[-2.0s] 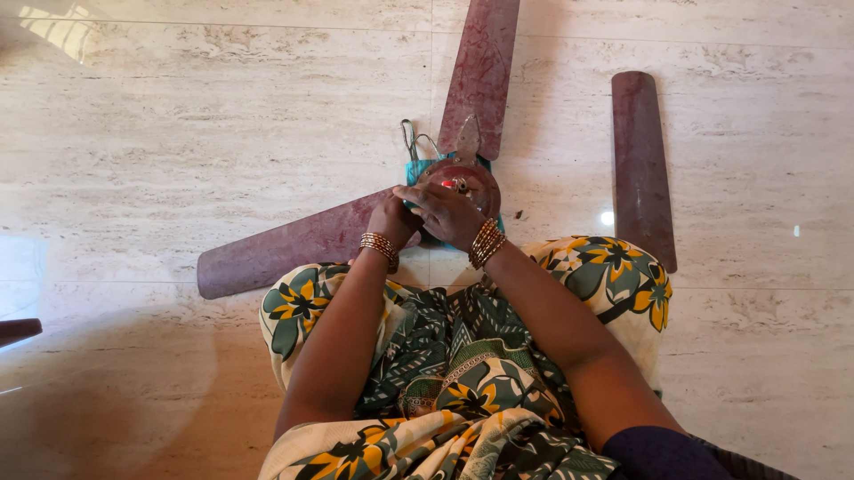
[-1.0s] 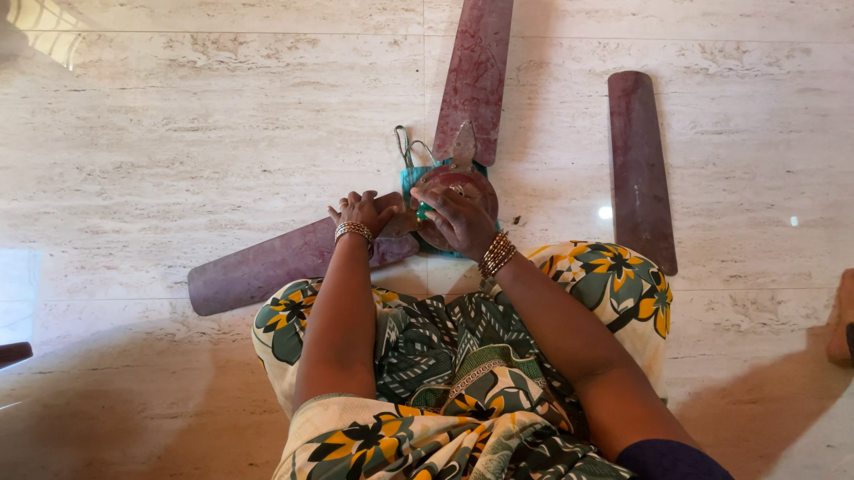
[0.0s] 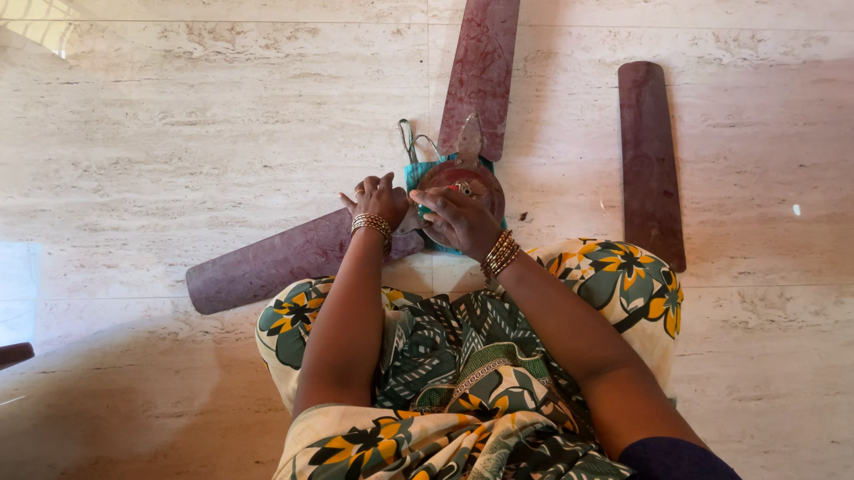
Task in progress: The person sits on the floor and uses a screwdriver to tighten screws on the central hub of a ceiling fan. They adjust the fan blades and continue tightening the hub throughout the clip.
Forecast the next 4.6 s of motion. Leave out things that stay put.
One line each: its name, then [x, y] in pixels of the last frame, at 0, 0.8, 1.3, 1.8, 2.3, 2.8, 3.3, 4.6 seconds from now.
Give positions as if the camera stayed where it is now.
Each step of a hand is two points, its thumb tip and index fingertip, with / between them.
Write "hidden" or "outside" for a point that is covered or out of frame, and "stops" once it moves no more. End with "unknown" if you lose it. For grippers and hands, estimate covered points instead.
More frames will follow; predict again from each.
left hand: [407, 193]/[391, 174] [423, 223]/[414, 220] [422, 223]/[411, 221] [422, 221]/[418, 218] [424, 223]/[419, 215] [420, 220]/[420, 216] [415, 220]/[410, 218] [414, 227]/[417, 222]

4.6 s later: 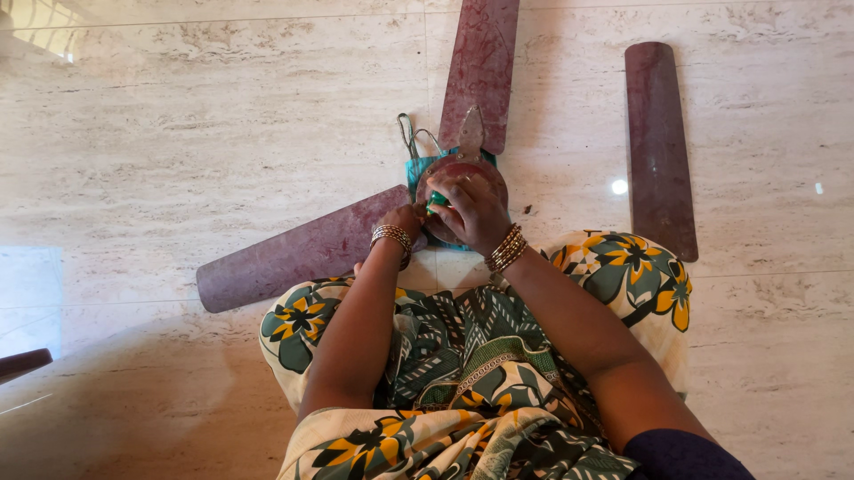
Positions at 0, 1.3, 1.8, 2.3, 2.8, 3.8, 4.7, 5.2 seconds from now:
green-handled screwdriver: [436, 200] [435, 209] [435, 210] [434, 216] [437, 216] [428, 215] [437, 215] [440, 214]
left hand: [422, 219]/[425, 214] [435, 223]/[435, 188] [439, 229]/[437, 205] stops
right hand: [433, 208]/[432, 180] [431, 224]/[431, 195] [427, 223]/[436, 198] [430, 228]/[426, 200] stops

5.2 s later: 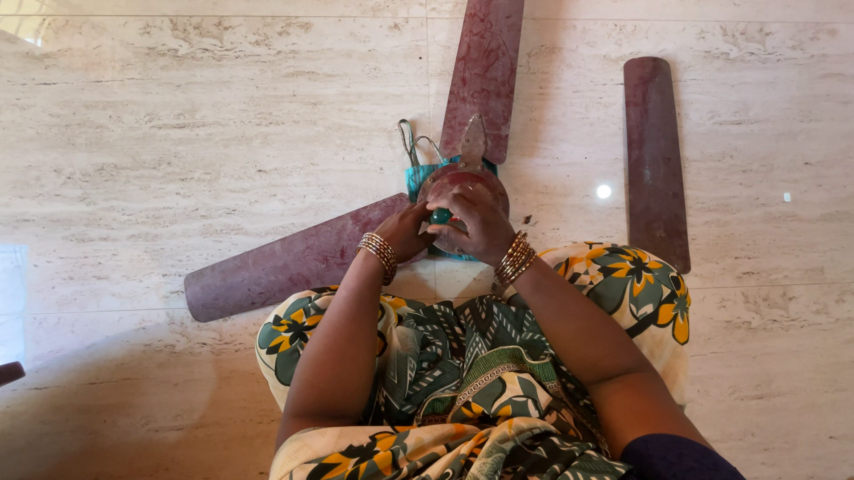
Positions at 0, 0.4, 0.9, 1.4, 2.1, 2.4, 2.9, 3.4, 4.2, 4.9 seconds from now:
green-handled screwdriver: [440, 216] [441, 213] [435, 219] [441, 220] [436, 227] [444, 225] [445, 235] [467, 210] [442, 212] [444, 213]
left hand: [437, 235]/[434, 209] [435, 234]/[432, 214] [436, 234]/[434, 212] [432, 236]/[434, 215] [432, 237]/[432, 214] [434, 238]/[433, 218] [439, 227]/[443, 222] [450, 227]/[453, 218] [432, 223]/[431, 213] [436, 225]/[436, 215]
right hand: [430, 232]/[427, 200] [431, 230]/[434, 199] [434, 233]/[427, 202] [424, 234]/[437, 206] [431, 246]/[428, 219] [427, 239]/[445, 215] [433, 226]/[446, 201] [456, 199]/[476, 174] [449, 218]/[431, 193] [443, 220]/[432, 194]

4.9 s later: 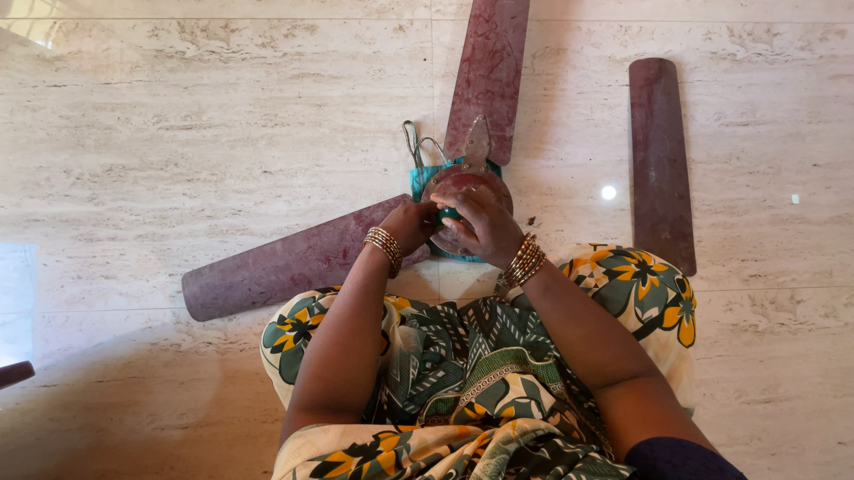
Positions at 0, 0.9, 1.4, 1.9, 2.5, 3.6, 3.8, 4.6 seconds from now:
green-handled screwdriver: [448, 213] [449, 213] [448, 214] [449, 218] [440, 213] [479, 193] [479, 194] [486, 202]
left hand: [440, 226]/[440, 216] [441, 226]/[438, 221] [439, 225]/[439, 217] [437, 224]/[439, 218] [434, 225]/[437, 216] [414, 213]/[413, 205] [409, 205]/[407, 201] [418, 207]/[411, 200]
right hand: [447, 221]/[436, 195] [448, 222]/[438, 196] [448, 225]/[439, 199] [431, 231]/[453, 206] [443, 225]/[435, 196] [497, 188]/[496, 165] [496, 187]/[494, 164] [483, 200]/[475, 196]

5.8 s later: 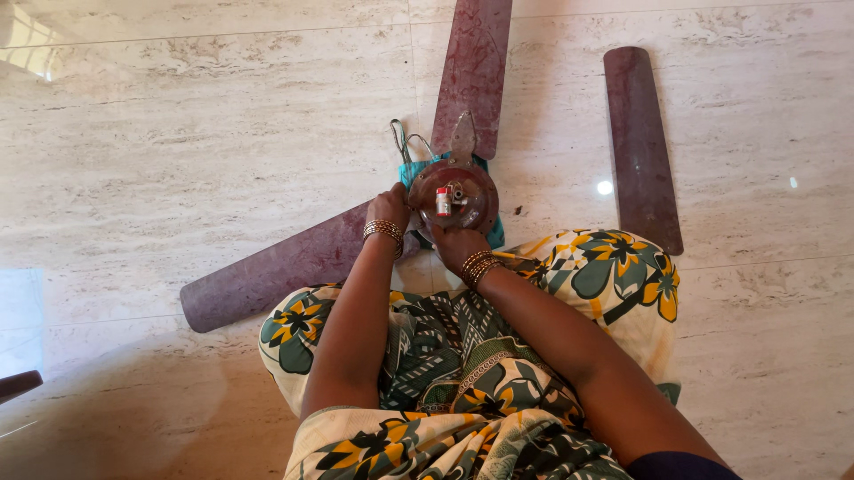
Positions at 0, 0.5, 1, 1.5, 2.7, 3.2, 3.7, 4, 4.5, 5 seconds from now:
left hand: [405, 201]/[401, 198] [405, 201]/[403, 198] [408, 199]/[409, 197] [409, 203]/[413, 199] [416, 206]/[408, 198] [413, 206]/[410, 198] [411, 208]/[409, 199] [409, 210]/[404, 209] [415, 218]/[408, 214] [402, 210]/[407, 199]
right hand: [438, 243]/[439, 231] [435, 244]/[436, 226] [438, 244]/[441, 235] [438, 244]/[439, 234] [438, 245]/[440, 235] [438, 244]/[441, 234] [437, 254]/[439, 230] [449, 233]/[447, 220] [449, 216]/[448, 201] [440, 221]/[449, 205]

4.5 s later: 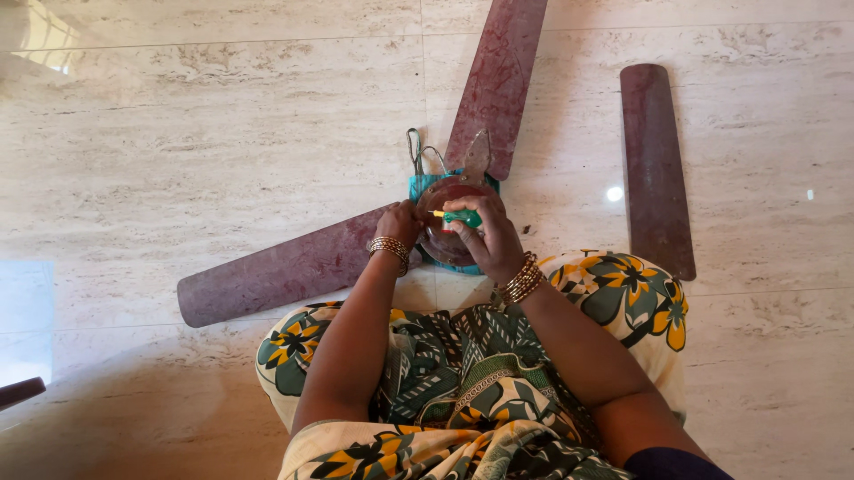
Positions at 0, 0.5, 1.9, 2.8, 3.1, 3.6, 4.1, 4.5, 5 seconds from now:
green-handled screwdriver: [458, 217] [455, 221] [442, 211] [440, 211] [440, 211] [434, 210] stops
left hand: [422, 221]/[415, 217] [409, 213]/[414, 202] [432, 218]/[437, 200] [429, 219]/[438, 193] [429, 219]/[438, 195] [432, 216]/[432, 201] [434, 223]/[430, 189] stops
right hand: [456, 221]/[456, 206] [447, 226]/[457, 210] [444, 223]/[440, 196] [444, 221]/[441, 194] [445, 222]/[440, 195] [444, 216]/[433, 191] [426, 220]/[428, 189] [431, 218]/[426, 189] [421, 217]/[427, 184]

